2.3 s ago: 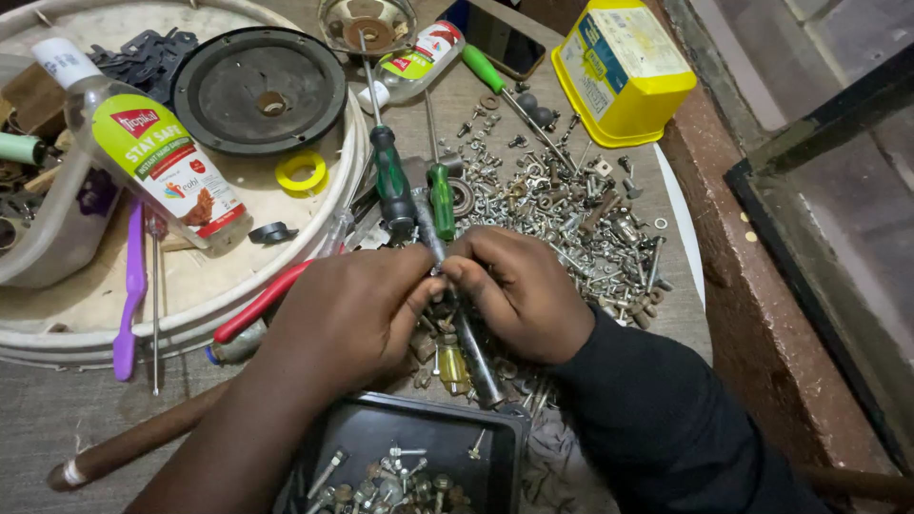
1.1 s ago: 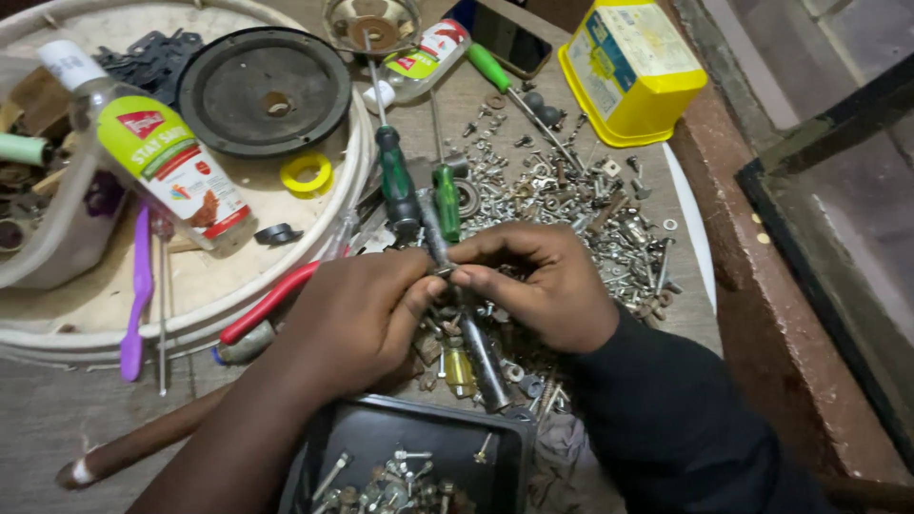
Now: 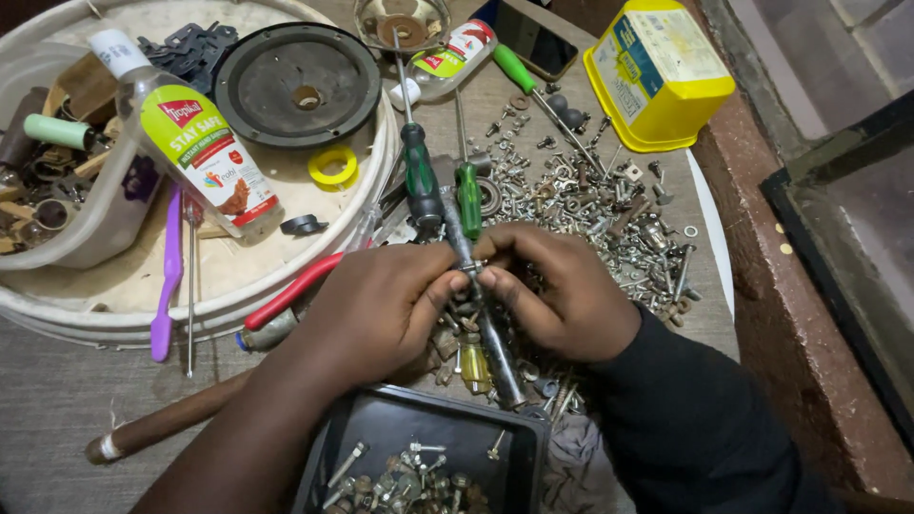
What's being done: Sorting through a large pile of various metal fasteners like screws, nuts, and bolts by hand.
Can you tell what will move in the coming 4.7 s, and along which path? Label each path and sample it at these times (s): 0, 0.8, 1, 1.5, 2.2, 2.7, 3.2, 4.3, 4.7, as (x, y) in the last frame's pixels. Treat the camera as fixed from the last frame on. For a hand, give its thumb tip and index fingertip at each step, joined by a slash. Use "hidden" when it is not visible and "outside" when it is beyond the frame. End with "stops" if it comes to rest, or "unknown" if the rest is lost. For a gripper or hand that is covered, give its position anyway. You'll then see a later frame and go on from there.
small silver bolt: (468, 268) (467, 273) (466, 270) (464, 266) (469, 263) (440, 258) (447, 259) (436, 262) (428, 266)
left hand: (459, 274)/(438, 295) (466, 280)/(439, 300) (465, 279)/(441, 301) (453, 271)/(431, 302) (464, 279)/(477, 265) (454, 271)/(466, 241) (458, 275)/(471, 250) (445, 274)/(447, 266) (440, 275)/(446, 266)
right hand: (484, 270)/(472, 255) (483, 258)/(480, 285) (485, 262)/(479, 280) (484, 279)/(487, 277) (493, 259)/(496, 246) (630, 170)/(634, 158) (665, 157)/(671, 154) (618, 164)/(626, 156) (577, 196)/(573, 189)

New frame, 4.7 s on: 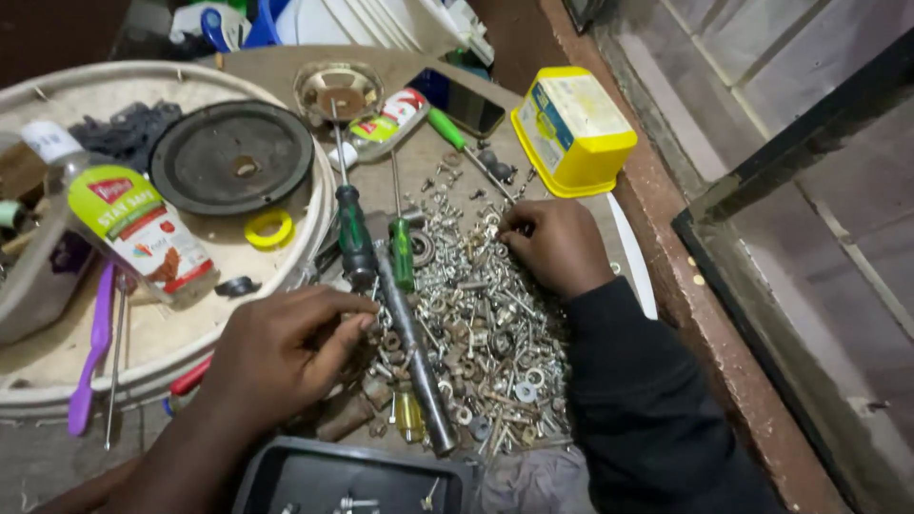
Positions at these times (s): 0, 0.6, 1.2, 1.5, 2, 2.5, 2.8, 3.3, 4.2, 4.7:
small silver bolt: (353, 316) (363, 311) (374, 307) (381, 321) (387, 336) (384, 329) (388, 345) (394, 345) (387, 344) (402, 346)
small silver nut: hidden (454, 273) (400, 294) (395, 313) (401, 328) (396, 325) (399, 340) (409, 336) hidden hidden
left hand: (364, 324)/(371, 315) (381, 338)/(384, 280) (358, 322)/(387, 309) (370, 332)/(397, 331) (370, 338)/(394, 363) (370, 324)/(397, 351) (377, 336)/(404, 360) (376, 342)/(398, 370) (389, 360)/(389, 353) (400, 363)/(383, 360)
right hand: (507, 238)/(504, 232) (465, 279)/(472, 259) (411, 297)/(396, 278) (403, 320)/(396, 297) (403, 329)/(398, 317) (404, 330)/(399, 309) (405, 327)/(406, 333) (406, 344)/(403, 324) (398, 338)/(411, 361) (411, 352)/(412, 357)

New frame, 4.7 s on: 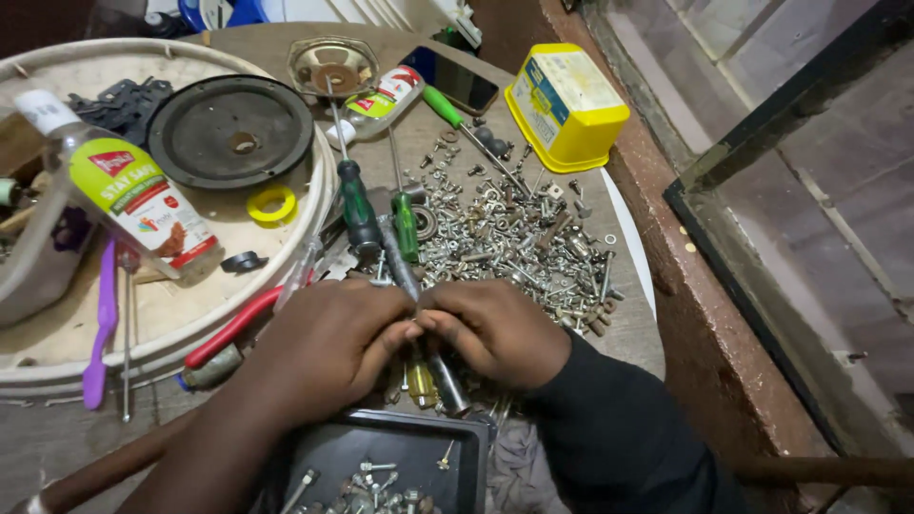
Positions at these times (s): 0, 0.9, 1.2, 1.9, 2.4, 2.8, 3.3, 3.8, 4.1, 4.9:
left hand: (414, 332)/(396, 331) (402, 313)/(393, 330) (411, 317)/(401, 295) (401, 329)/(409, 305) (407, 334)/(415, 320) (406, 334)/(413, 325) (402, 339)/(424, 323) (407, 344)/(423, 326) (412, 345)/(425, 327) (429, 385)/(435, 332)
right hand: (427, 318)/(426, 325) (452, 309)/(455, 297) (473, 257)/(462, 252) (601, 249)/(600, 250) (557, 351)/(557, 331) (552, 364)/(549, 342) (521, 458)/(519, 436) (547, 388)/(547, 373) (563, 382)/(567, 362) (575, 337)/(580, 321)

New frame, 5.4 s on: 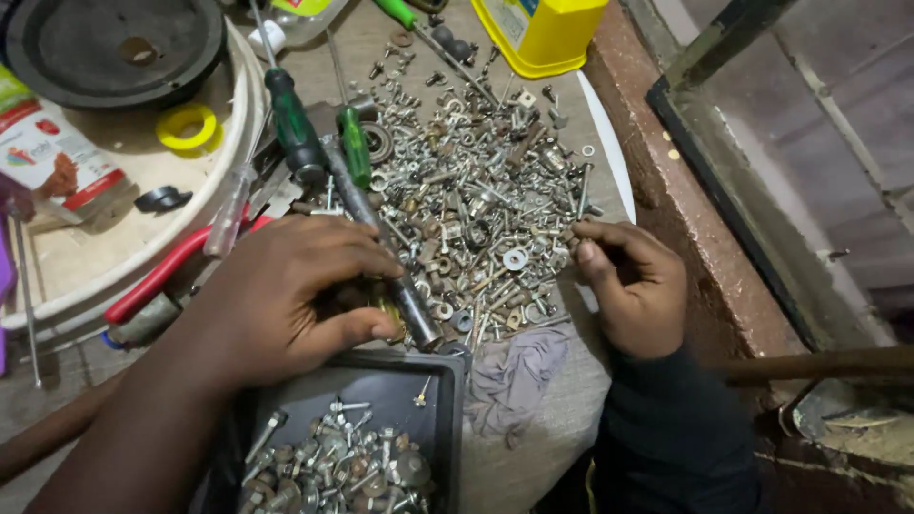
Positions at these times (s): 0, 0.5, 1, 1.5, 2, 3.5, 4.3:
left hand: (392, 325)/(402, 278) (394, 321)/(401, 277) (411, 325)/(402, 290) (410, 317)/(403, 283) (411, 314)/(401, 284) (332, 219)/(346, 203) (296, 193)/(307, 172)
right hand: (585, 242)/(577, 230) (573, 282)/(545, 268) (527, 308)/(525, 291) (512, 304)/(521, 292) (522, 314)/(526, 297) (449, 137)/(427, 127) (435, 159)/(427, 145)

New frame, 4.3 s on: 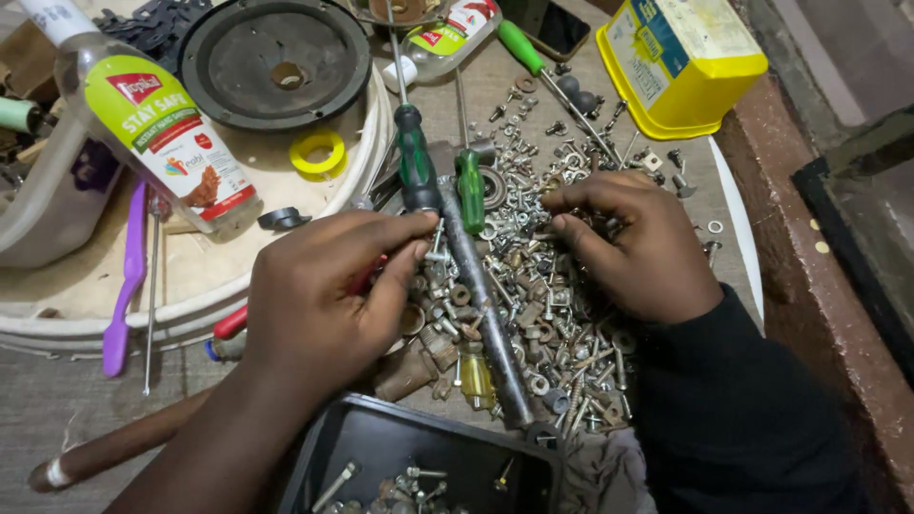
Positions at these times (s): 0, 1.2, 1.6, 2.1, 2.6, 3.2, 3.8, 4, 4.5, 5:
left hand: (420, 246)/(436, 226) (456, 283)/(471, 261) (460, 277)/(475, 259) (455, 269)/(473, 251) (452, 272)/(469, 253) (454, 282)/(469, 262) (464, 281)/(476, 267) (466, 260)/(480, 243) (466, 262)/(483, 246) (449, 244)/(469, 226)
right hand: (554, 220)/(547, 203) (514, 317)/(499, 283) (555, 436)/(585, 450) unknown

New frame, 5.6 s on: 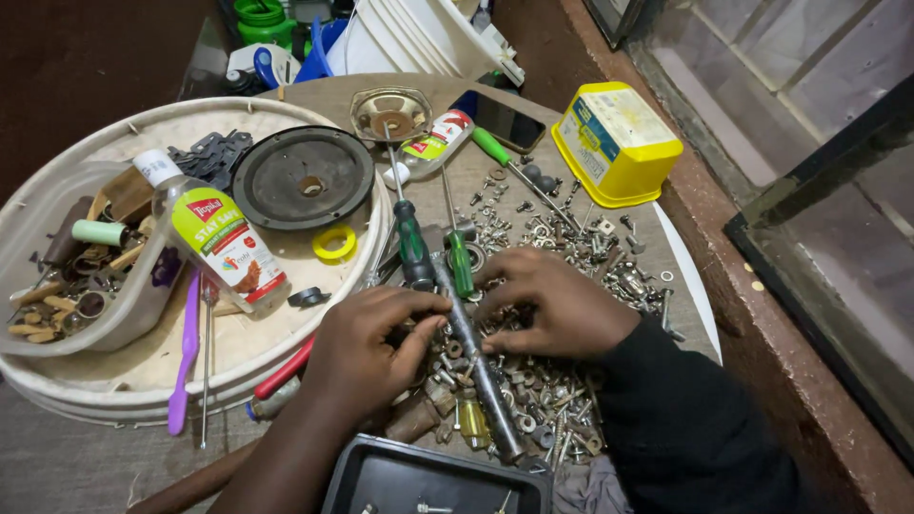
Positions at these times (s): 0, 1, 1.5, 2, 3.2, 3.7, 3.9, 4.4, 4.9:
left hand: (438, 315)/(452, 302) (426, 309)/(438, 298) (426, 309)/(438, 295) (422, 299)/(437, 284) (425, 296)/(436, 281) (425, 299)/(437, 283) (427, 297)/(437, 281) (427, 296)/(436, 280) (430, 304)/(441, 288)
right hand: (483, 347)/(478, 317) (469, 332)/(466, 317) (452, 340)/(455, 328) (463, 293)/(460, 281) (460, 294)/(455, 276) (460, 293)/(453, 271) (460, 292)/(457, 271) (458, 298)/(457, 273) (460, 300)/(456, 283)

